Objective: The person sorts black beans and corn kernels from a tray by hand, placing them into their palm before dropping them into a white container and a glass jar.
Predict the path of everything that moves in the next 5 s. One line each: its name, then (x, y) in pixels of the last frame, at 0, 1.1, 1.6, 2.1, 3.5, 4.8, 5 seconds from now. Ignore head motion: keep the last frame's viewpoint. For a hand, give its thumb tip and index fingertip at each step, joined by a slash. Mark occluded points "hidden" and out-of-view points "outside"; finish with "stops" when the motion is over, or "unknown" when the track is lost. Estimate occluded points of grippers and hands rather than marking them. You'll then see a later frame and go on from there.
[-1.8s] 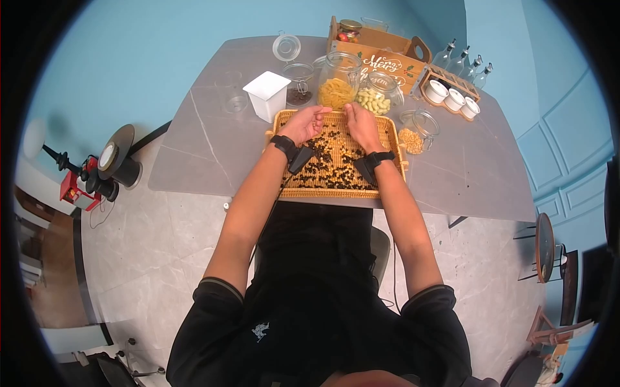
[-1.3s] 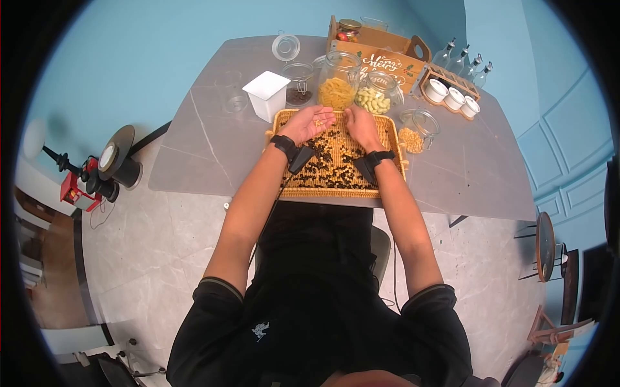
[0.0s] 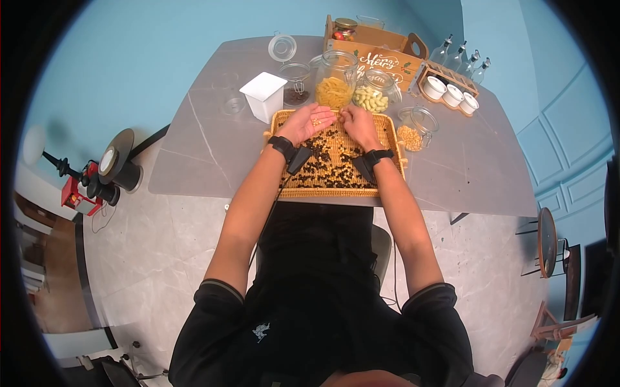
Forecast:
few black beans: hidden hidden hidden hidden (313, 84) (277, 77) (273, 81)
left hand: (316, 103)/(328, 110) (339, 88)/(333, 101) (427, 84)/(432, 97) (436, 83)/(446, 100) (324, 109)/(323, 113) (329, 112)/(324, 113) (328, 112)/(325, 108)
right hand: (345, 113)/(343, 113) (343, 122)/(345, 121) (339, 119)/(338, 120) (335, 119)/(336, 120) (318, 78)/(307, 80) (281, 57)/(267, 71) (271, 54)/(266, 72)

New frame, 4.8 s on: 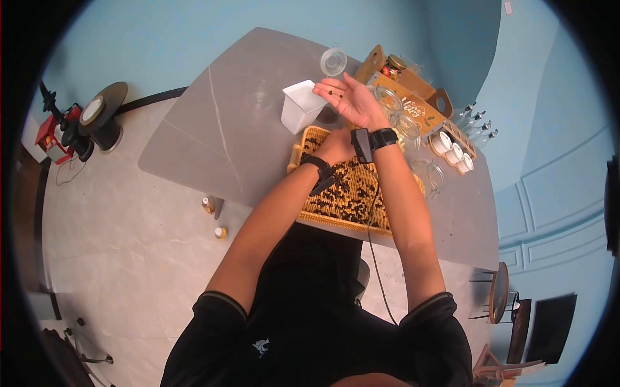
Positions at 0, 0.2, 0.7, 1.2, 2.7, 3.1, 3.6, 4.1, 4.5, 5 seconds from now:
left hand: (362, 144)/(354, 142) (365, 146)/(360, 139) (353, 140)/(346, 140) (354, 139)/(339, 144) (354, 131)/(366, 146) (353, 130)/(366, 144) (351, 126)/(364, 145) stops
right hand: (345, 75)/(323, 82) (338, 68)/(319, 82) (351, 113)/(345, 119) (343, 178)/(346, 164) (365, 143)/(360, 139) (360, 152)/(358, 140) (364, 148)/(363, 140) (352, 159)/(350, 153) (379, 138)/(373, 131) (360, 149)/(357, 148)

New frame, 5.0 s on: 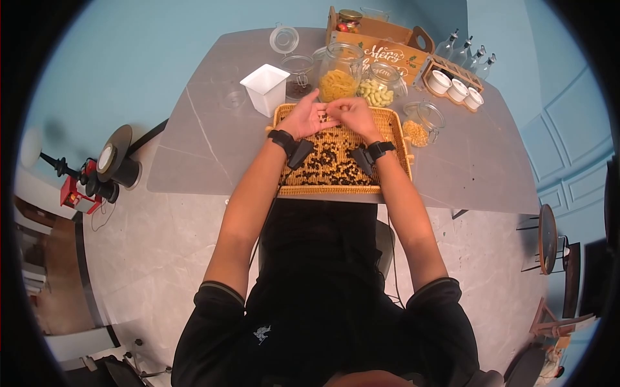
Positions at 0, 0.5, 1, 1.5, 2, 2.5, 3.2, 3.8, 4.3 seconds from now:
right hand: (330, 110)/(329, 110) (327, 119)/(328, 120) (352, 93)/(354, 99) (331, 117)/(334, 117) (354, 90)/(357, 97) (352, 94)/(346, 95) (328, 111)/(329, 115) (327, 113)/(327, 118) (360, 88)/(351, 96)

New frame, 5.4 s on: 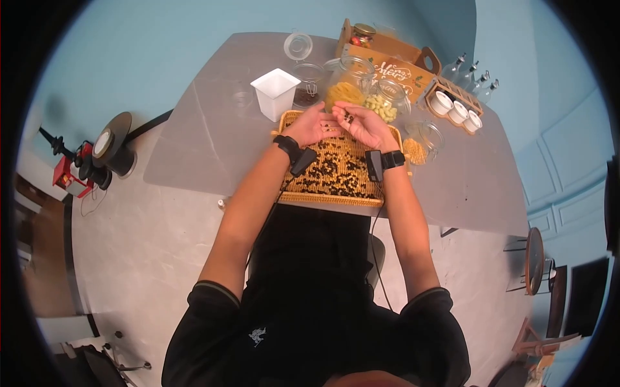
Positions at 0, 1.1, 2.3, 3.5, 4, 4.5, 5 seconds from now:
right hand: (349, 106)/(337, 104) (338, 78)/(330, 85) (335, 129)/(334, 125) (335, 131)/(337, 125) (433, 126)/(436, 120) (359, 121)/(354, 115) (331, 132)/(332, 128)

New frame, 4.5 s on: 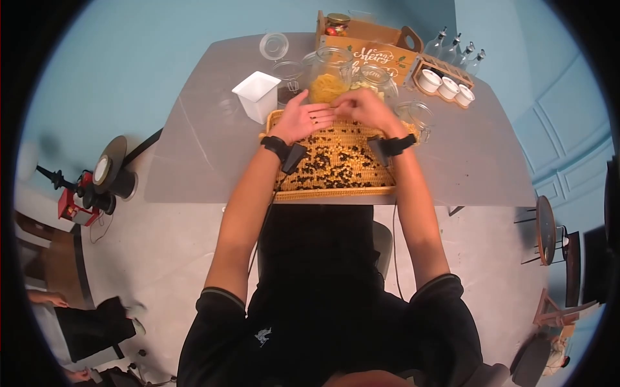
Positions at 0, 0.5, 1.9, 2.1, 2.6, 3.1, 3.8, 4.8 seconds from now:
left hand: (307, 91)/(329, 108) (306, 89)/(328, 105) (311, 95)/(331, 108) (311, 89)/(332, 107) (306, 85)/(332, 107) (304, 85)/(331, 106) (311, 88)/(336, 109) (322, 104)/(328, 109)
right hand: (343, 111)/(338, 105) (318, 126)/(318, 122) (336, 111)/(334, 108) (331, 118)/(324, 112) (326, 121)/(319, 118) (324, 125)/(317, 119) (320, 131)/(317, 125) (331, 109)/(331, 104)

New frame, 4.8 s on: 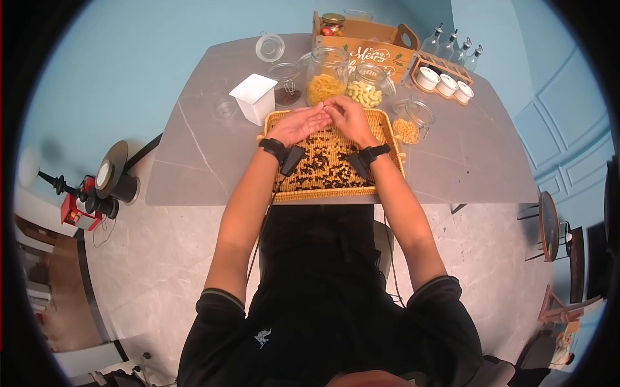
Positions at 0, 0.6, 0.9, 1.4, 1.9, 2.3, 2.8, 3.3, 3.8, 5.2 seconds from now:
left hand: (319, 104)/(325, 109) (320, 102)/(326, 104) (320, 101)/(327, 105) (320, 100)/(326, 103) (321, 103)/(326, 104) (319, 102)/(326, 103) (314, 98)/(317, 103) (299, 88)/(297, 102) (296, 88)/(293, 103) (308, 103)/(311, 106)
right hand: (327, 109)/(327, 104) (327, 106)/(325, 100) (330, 107)/(330, 101) (328, 107)/(330, 103) (328, 107)/(330, 104) (326, 108)/(331, 102) (323, 109)/(329, 109) (327, 131)/(320, 128) (325, 156)/(318, 148) (327, 119)/(324, 115)

